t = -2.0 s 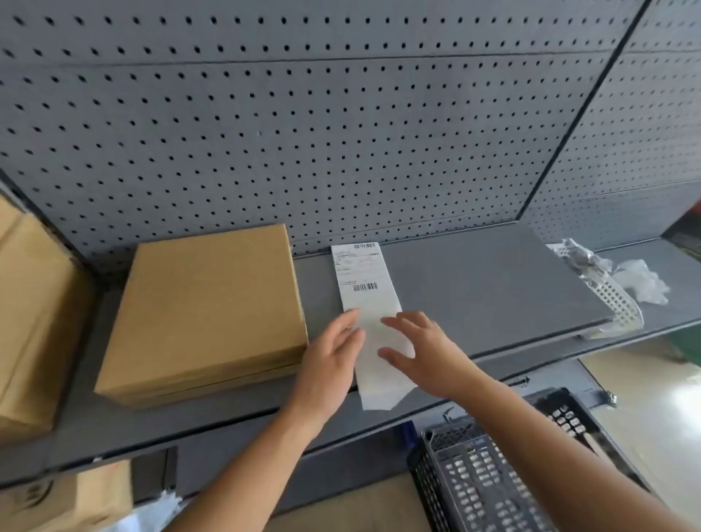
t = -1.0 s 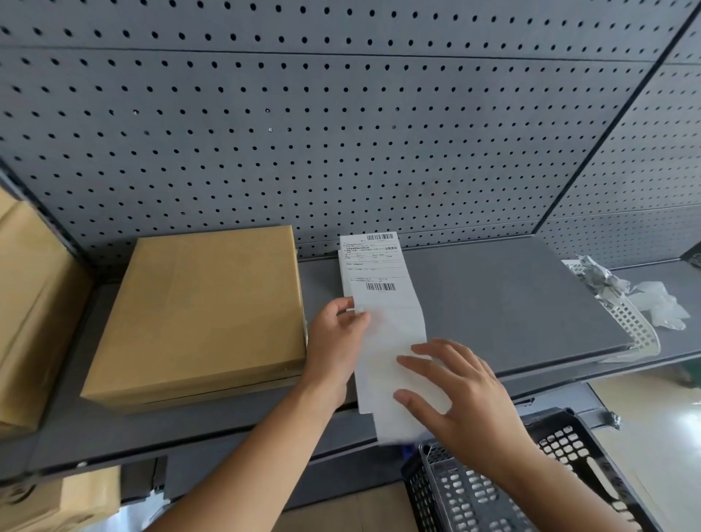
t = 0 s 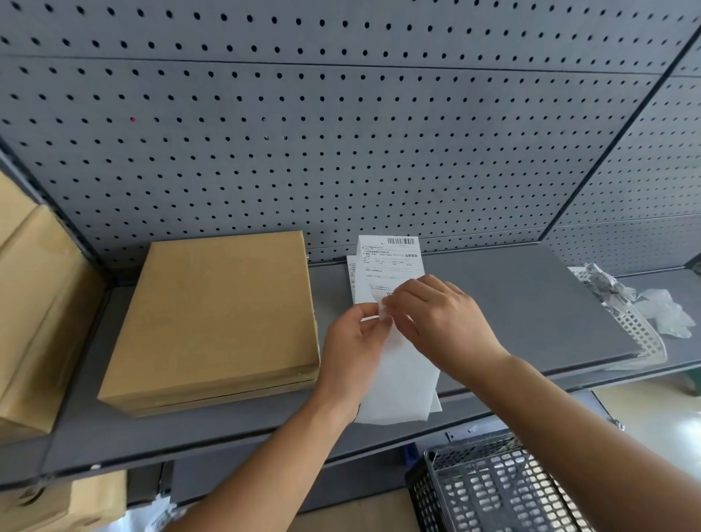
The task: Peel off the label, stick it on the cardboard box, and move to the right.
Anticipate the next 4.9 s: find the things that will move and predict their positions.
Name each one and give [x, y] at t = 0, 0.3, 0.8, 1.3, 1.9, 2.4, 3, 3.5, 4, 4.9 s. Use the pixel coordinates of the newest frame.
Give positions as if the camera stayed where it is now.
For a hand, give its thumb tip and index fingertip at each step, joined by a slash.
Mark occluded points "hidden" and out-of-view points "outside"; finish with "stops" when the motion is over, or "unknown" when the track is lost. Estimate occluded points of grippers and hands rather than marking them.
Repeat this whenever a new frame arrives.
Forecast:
white shipping label: [389, 264] [384, 264] [388, 264] [389, 262] [432, 226] [456, 177] [464, 127] [340, 238] [270, 267] [215, 282]
long white label backing strip: [396, 346] [398, 346] [395, 347] [411, 343] [413, 334] [415, 331] [404, 332] [397, 326] stops
left hand: [386, 312]/[393, 309] [385, 309]/[387, 309] [387, 304]/[392, 308] [388, 323]/[393, 323] [390, 343]/[396, 341] [389, 355]/[396, 355] [391, 334]/[380, 312] [301, 242]/[324, 248] [237, 276]/[240, 269] [189, 281]/[192, 286]
right hand: [396, 308]/[393, 309] [393, 313]/[388, 304] [397, 300]/[395, 308] [416, 262]/[416, 261] [464, 168]/[459, 171] [518, 84]/[507, 91] [507, 117]/[495, 119] [340, 311]/[331, 302] [290, 292]/[270, 286] [257, 269]/[266, 289]

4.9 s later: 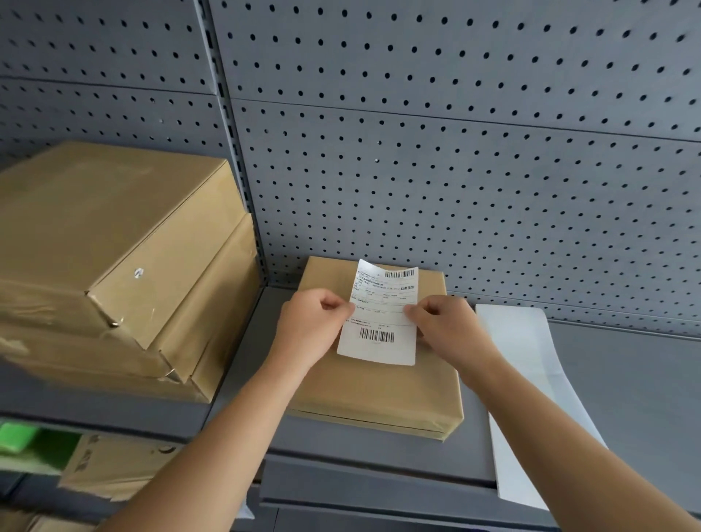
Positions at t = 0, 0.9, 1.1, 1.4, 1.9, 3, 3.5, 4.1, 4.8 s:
flat brown cardboard box: [372, 351] [372, 351] [372, 351] [372, 351] [372, 351] [372, 351] [372, 351] [372, 351] [436, 350]
white shipping label: [381, 313] [375, 327] [375, 327] [373, 328] [375, 329] [375, 329] [375, 329] [375, 329] [447, 330]
left hand: [349, 303]/[350, 308] [347, 314]/[336, 309] [346, 317]/[352, 293] [365, 303]/[372, 278] [360, 303]/[364, 275] [342, 336]/[346, 299] [353, 388]/[363, 335] [312, 370]/[291, 319] [371, 367]/[365, 332]
right hand: [410, 306]/[413, 327] [404, 321]/[416, 328] [409, 318]/[415, 320] [387, 313]/[382, 290] [391, 311]/[390, 286] [413, 344]/[410, 313] [380, 397]/[380, 357] [442, 381]/[458, 340] [531, 385]/[527, 362]

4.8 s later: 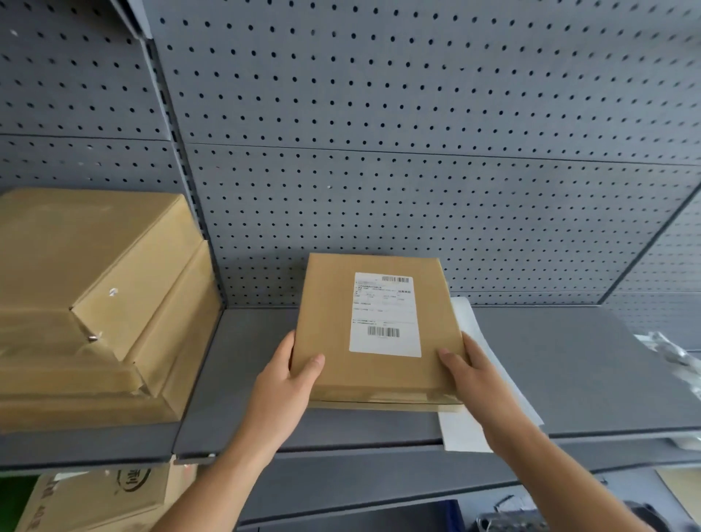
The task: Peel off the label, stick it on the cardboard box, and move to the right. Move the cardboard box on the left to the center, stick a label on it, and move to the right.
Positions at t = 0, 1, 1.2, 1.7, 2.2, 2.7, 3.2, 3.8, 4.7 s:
flat brown cardboard box: [377, 329] [608, 354] [602, 348] stops
taped brown cardboard box: [88, 263] [88, 263] [88, 263] [88, 263] [88, 263] [88, 263] [88, 263] [64, 266] [350, 316]
white shipping label: [384, 314] [617, 339] [613, 334] stops
left hand: [326, 352]/[319, 325] [583, 373]/[537, 341] [587, 373]/[537, 340] [586, 373]/[539, 333] [464, 307]/[452, 291] [145, 175]/[146, 151] outside outside [289, 322]/[268, 298]
right hand: [452, 347]/[449, 332] [697, 367]/[692, 360] [689, 359]/[685, 351] outside/[696, 348] [553, 306]/[541, 289] [293, 252]/[287, 228] [120, 243]/[157, 221] [115, 251]/[119, 258] [421, 310]/[408, 290]

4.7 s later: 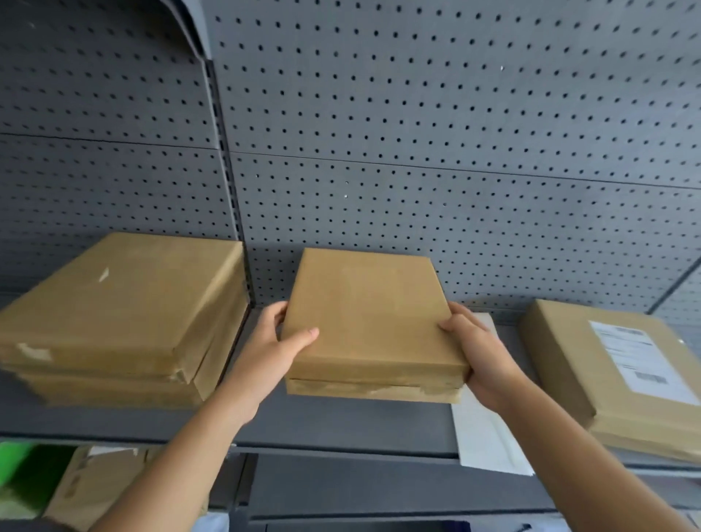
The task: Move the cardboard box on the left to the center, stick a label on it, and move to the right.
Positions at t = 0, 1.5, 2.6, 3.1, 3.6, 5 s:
taped brown cardboard box: [372, 322] [363, 351] stops
white shipping label: hidden hidden hidden [500, 378] [498, 383] [577, 353]
long white label backing strip: [485, 417] [487, 392] [528, 420] [541, 456] [540, 470] [533, 437]
left hand: [316, 323]/[297, 299] [367, 323]/[362, 295] [513, 385]/[514, 389] [514, 410]/[527, 414] [516, 430]/[529, 430] [504, 432]/[503, 448]
right hand: [444, 322]/[432, 301] [493, 330]/[489, 326] [590, 397]/[584, 381] [524, 396]/[518, 394] [527, 405]/[524, 405] [613, 300]/[606, 303]

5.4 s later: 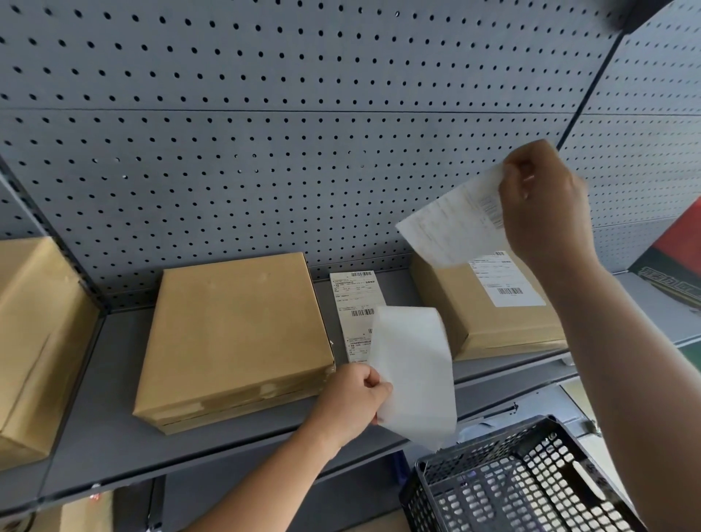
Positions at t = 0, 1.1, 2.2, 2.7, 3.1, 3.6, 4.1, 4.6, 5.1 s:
white shipping label: [460, 223] [321, 310] [224, 307] [230, 311] stops
long white label backing strip: [411, 367] [386, 345] stops
left hand: [388, 379]/[387, 393] [307, 292]/[320, 289] [209, 291]/[198, 311] [215, 298]/[200, 315] [214, 300]/[192, 316] [216, 290]/[216, 267] [217, 299]/[215, 271] [222, 308]/[224, 275] [216, 323]/[212, 290]
right hand: [519, 166]/[509, 166] [350, 309]/[343, 300] [260, 283]/[261, 294] [265, 291]/[269, 299] [265, 296]/[268, 301] [254, 291]/[246, 276] [248, 299]/[246, 276] [237, 311]/[233, 284] [260, 314]/[255, 290]

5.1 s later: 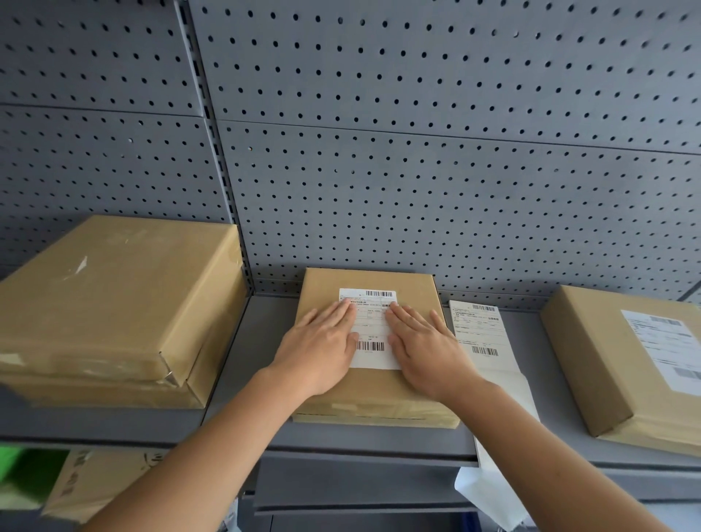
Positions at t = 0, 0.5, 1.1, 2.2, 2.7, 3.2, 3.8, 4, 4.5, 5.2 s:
taped brown cardboard box: [372, 348] [372, 348] [372, 348] [370, 346] [581, 314] outside outside outside outside hidden
white shipping label: [370, 328] [370, 328] [370, 328] [368, 329] [583, 296] outside outside outside hidden hidden
left hand: [354, 330]/[352, 296] [366, 355]/[367, 317] [343, 358]/[338, 318] [326, 364]/[314, 346] [525, 353]/[511, 316] [689, 366]/[649, 343] [654, 357]/[579, 325] [570, 320]/[525, 298] [262, 182]/[250, 166] outside
right hand: [395, 332]/[389, 305] [373, 362]/[367, 325] [409, 369]/[400, 333] [432, 370]/[435, 352] [697, 347]/[695, 322] outside outside outside [449, 210]/[441, 186] [175, 277]/[198, 249]

